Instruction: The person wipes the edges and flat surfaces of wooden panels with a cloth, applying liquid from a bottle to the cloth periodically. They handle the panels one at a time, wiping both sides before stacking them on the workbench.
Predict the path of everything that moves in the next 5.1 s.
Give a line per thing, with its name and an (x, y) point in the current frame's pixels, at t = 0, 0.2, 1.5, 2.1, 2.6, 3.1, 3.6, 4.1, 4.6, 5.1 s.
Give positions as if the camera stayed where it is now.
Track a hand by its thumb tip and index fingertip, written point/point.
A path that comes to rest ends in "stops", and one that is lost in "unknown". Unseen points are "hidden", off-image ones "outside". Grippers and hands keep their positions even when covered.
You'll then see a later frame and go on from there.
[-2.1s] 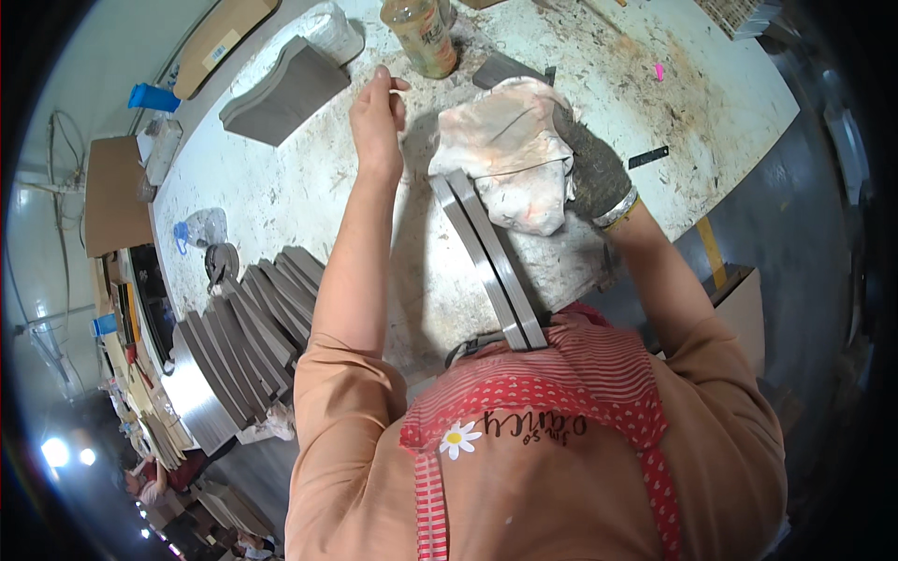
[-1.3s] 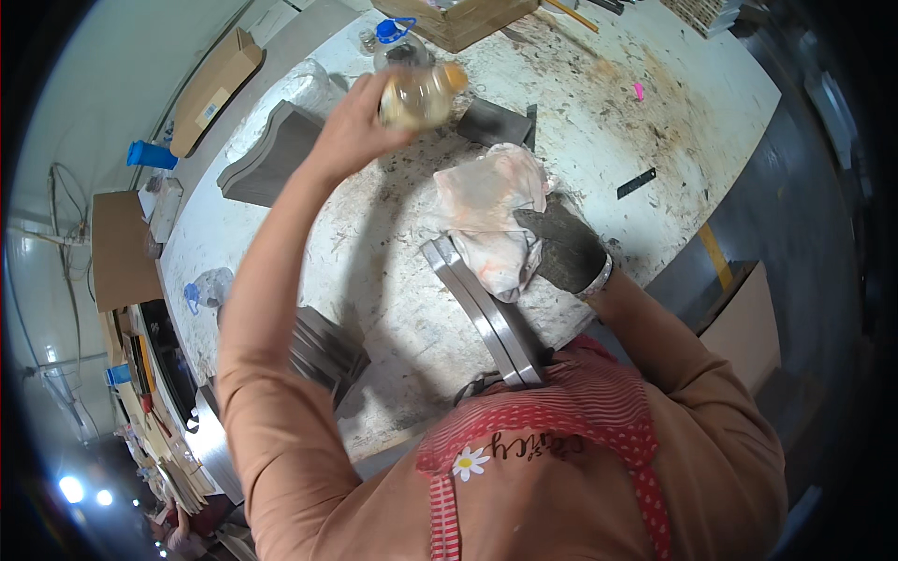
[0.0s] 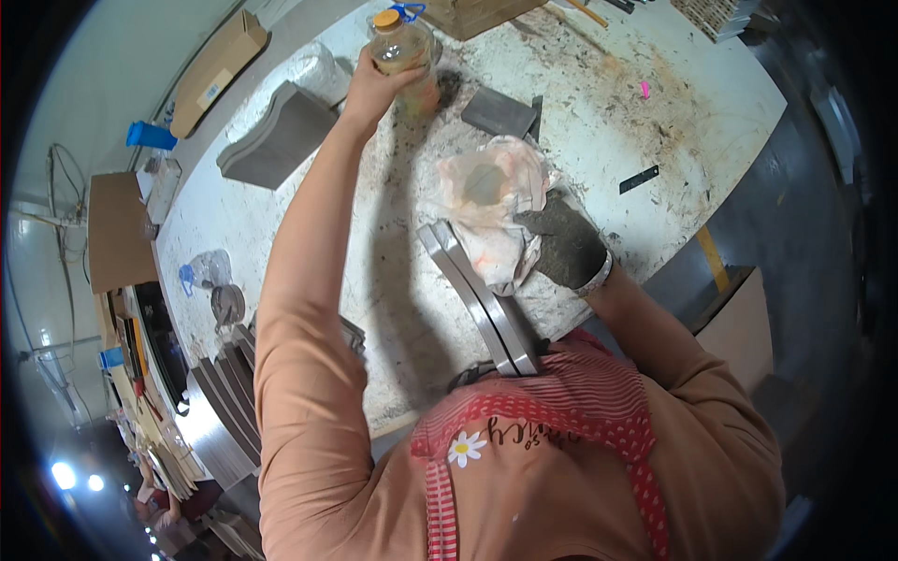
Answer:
plastic bottle with orange cap: (406, 62) (402, 70) (416, 85) stops
stained white cloth: (492, 205) (495, 208) (460, 215) (485, 194) (432, 231) (461, 269) (462, 242) (454, 239) (470, 239) (534, 290)
pair of curved gray wooden panels: (481, 299) (481, 299) (498, 297) (499, 290) (499, 306) (512, 357) (511, 344) (503, 323) (503, 322) (483, 289)
left hand: (429, 74)/(395, 43) (414, 75)/(370, 56) (433, 193)/(473, 186) (452, 197)/(489, 210) (437, 200)/(471, 193) (449, 201)/(471, 199) (444, 195)/(470, 184) (439, 186)/(473, 195) (426, 185)/(468, 187) (414, 185)/(456, 195)
right hand: (523, 236)/(511, 208) (518, 235)/(507, 213) (445, 204)/(432, 183) (447, 179)/(440, 160) (457, 249)/(432, 231) (482, 340)/(463, 311) (487, 306)/(452, 291) (476, 295)/(446, 286) (505, 304)/(475, 283) (515, 268)/(481, 248)

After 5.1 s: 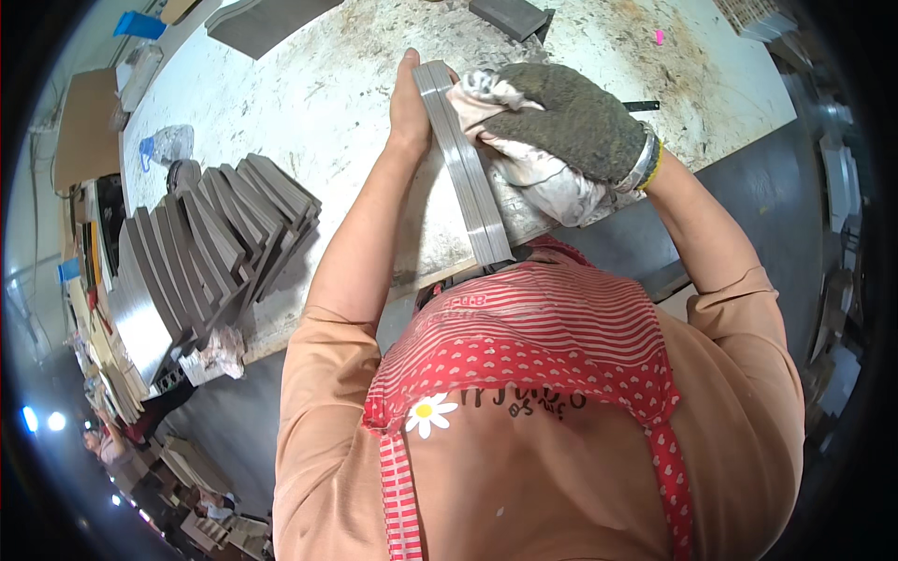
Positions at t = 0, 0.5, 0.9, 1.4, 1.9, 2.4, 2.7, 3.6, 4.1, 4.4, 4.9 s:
stained white cloth: (526, 157) (458, 206) (568, 221) (506, 198) (470, 190) (588, 237) (567, 196) (620, 52) (550, 120) (535, 119) (465, 38)
pair of curved gray wooden panels: (463, 164) (437, 126) (437, 133) (445, 122) (445, 113) (473, 121) (481, 89) (468, 185) stops
pair of curved gray wooden panels: (274, 21) (274, 21) (274, 21) (274, 21) (274, 21) (274, 21) (274, 21) (274, 21) (281, 20) (289, 20) (401, 66)
left hand: (407, 49)/(450, 67) (389, 55)/(437, 80) (364, 46)/(412, 61) (364, 44)/(406, 53) (365, 43)/(407, 51) (376, 32)/(416, 48) (365, 22)/(408, 25) (314, 76)/(278, 61) (252, 42)/(219, 31) (270, 52)/(244, 51) (386, 101)/(347, 86)
right hand: (508, 129)/(474, 100) (501, 239)/(474, 222) (567, 215)/(538, 191) (507, 217)/(475, 190) (494, 216)/(472, 185) (586, 214)/(586, 184) (548, 161)/(566, 133) (625, 45)/(626, 14) (554, 118)/(553, 86) (534, 117)/(537, 89) (479, 35)/outside

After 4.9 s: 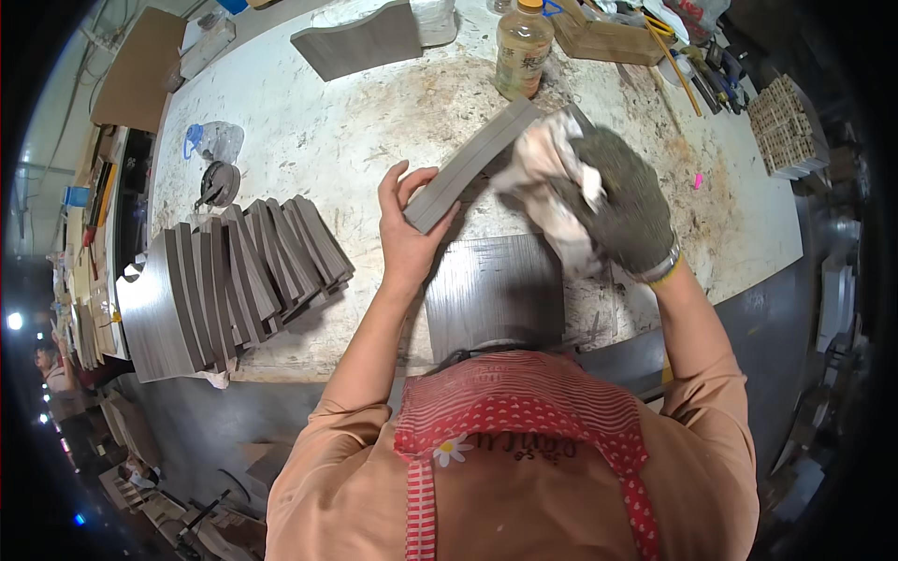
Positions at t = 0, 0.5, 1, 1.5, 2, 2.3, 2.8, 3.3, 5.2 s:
stained white cloth: (547, 182) (391, 220) (421, 155) (569, 141) (489, 154) (526, 32) (446, 120) (504, 144) (459, 129)
pair of curved gray wooden panels: (470, 164) (493, 138) (436, 189) (474, 159) (442, 143) (447, 166) (474, 194) (459, 160) (473, 186)
left hand: (450, 201)/(418, 174) (429, 190)/(425, 172) (442, 191)/(434, 166) (432, 169)/(415, 143) (388, 76)/(426, 84) (381, 74)/(423, 94) (422, 77)/(432, 72) (401, 64)/(442, 75) (401, 63)/(441, 83)
right hand: (559, 182)/(566, 144) (416, 205)/(395, 168) (448, 170)/(424, 137) (554, 104)/(536, 92) (489, 101)/(474, 59) outside (445, 134)/(430, 108) (481, 126)/(465, 100) (450, 131)/(437, 107)

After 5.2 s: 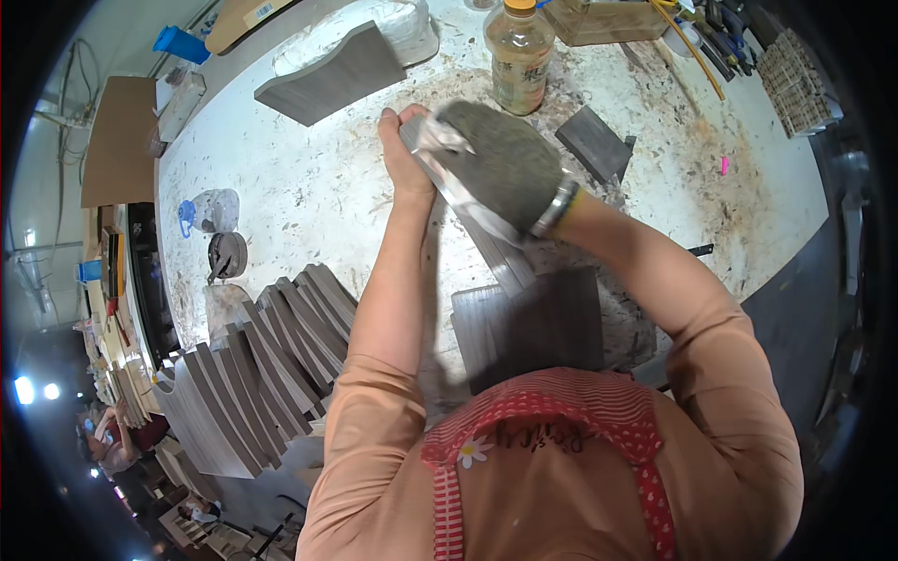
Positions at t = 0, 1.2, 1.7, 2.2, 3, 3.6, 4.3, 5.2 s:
plastic bottle with orange cap: (519, 56) (519, 56) (519, 56) (519, 56) (503, 55) (537, 93) (535, 96) (489, 56)
stained white cloth: (456, 175) (490, 195) (625, 227) (602, 179) (623, 149) (634, 171) (610, 177) (520, 136)
pair of curved gray wooden panels: (484, 231) (479, 213) (471, 201) (471, 214) (471, 214) (471, 214) (471, 214) (475, 196)
left hand: (373, 106)/(424, 119) (375, 107)/(424, 114) (382, 100)/(429, 119) (521, 83)/(507, 69) (533, 52)/(476, 32) (556, 119)/(594, 73) (532, 113)/(568, 78) (382, 119)/(432, 118)
right hand: (447, 180)/(426, 154) (459, 161)/(452, 148) (664, 173)/(637, 165) (656, 171)/(625, 133) (663, 153)/(630, 130) (664, 168)/(625, 145) (650, 167)/(612, 150) (516, 141)/(509, 98)

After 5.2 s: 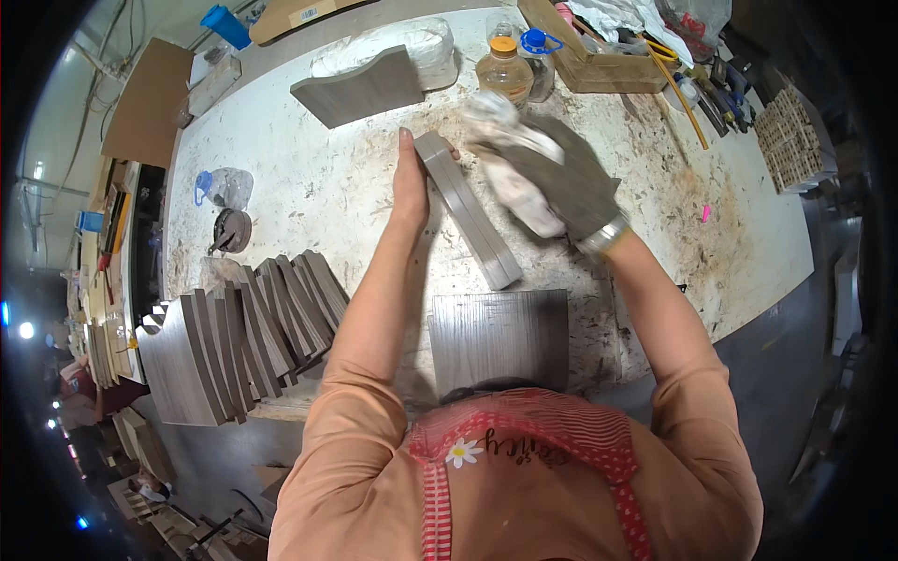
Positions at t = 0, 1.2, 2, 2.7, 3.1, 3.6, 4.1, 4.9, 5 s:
stained white cloth: (512, 161) (463, 217) (509, 220) (517, 220) (474, 200) (457, 167) (506, 227) (477, 265) (467, 237)
pair of curved gray wooden panels: (467, 210) (472, 240) (469, 217) (472, 218) (465, 225) (474, 224) (475, 220) (456, 199) (458, 187)
left hand: (399, 132)/(442, 139) (408, 138)/(440, 140) (408, 134)/(446, 143) (401, 136)/(442, 146) (408, 119)/(446, 137) (404, 122)/(433, 122) (419, 119)/(446, 125) stops
right hand: (508, 165)/(507, 128) (465, 235)/(447, 199) (506, 211)/(507, 186) (497, 227)/(488, 208) (473, 191)/(472, 177) (453, 175)/(445, 147) (498, 198)/(485, 193) (477, 269)/(483, 263) (471, 249)/(468, 236)

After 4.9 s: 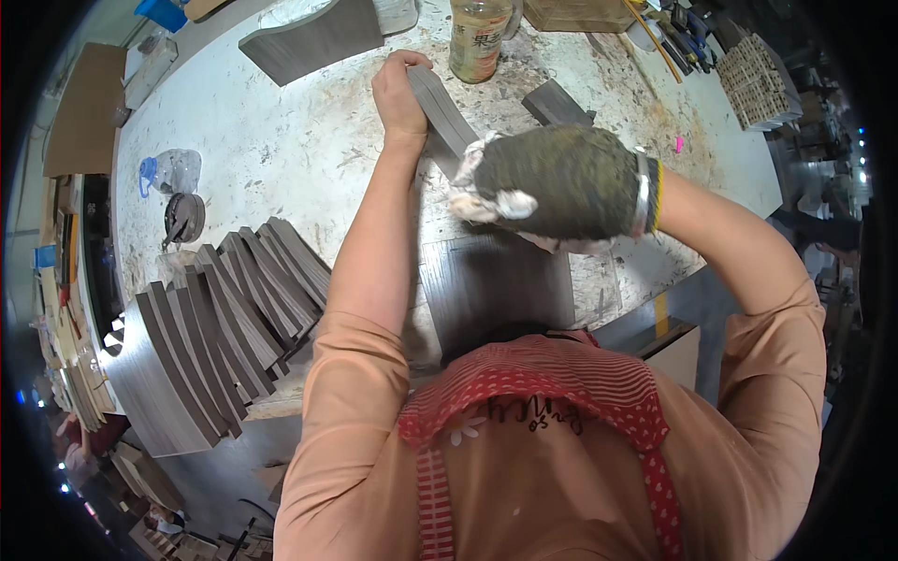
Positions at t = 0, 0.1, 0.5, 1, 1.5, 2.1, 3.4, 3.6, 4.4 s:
stained white cloth: (484, 196) (472, 165) (609, 207) (604, 197) (461, 151) (607, 238) (585, 263) stops
pair of curved gray wooden panels: (448, 130) (448, 116) (470, 153) (471, 154) (453, 162) (454, 152) (374, 148) (360, 163) (398, 166)
left hand: (401, 54)/(426, 62) (402, 52)/(430, 62) (401, 53)/(426, 61) (406, 48)/(432, 58) (403, 44)/(426, 50) (393, 46)/(422, 56) (386, 106)/(361, 113) (355, 124)/(337, 136) (402, 247)/(359, 226)
right hand: (488, 200)/(488, 195) (478, 178)/(472, 165) (575, 214)/(554, 173) (605, 185)/(580, 182) (468, 159)/(458, 121) (612, 226)/(608, 202) (589, 252)/(592, 228) (584, 247)/(587, 223) (568, 251)/(558, 224)

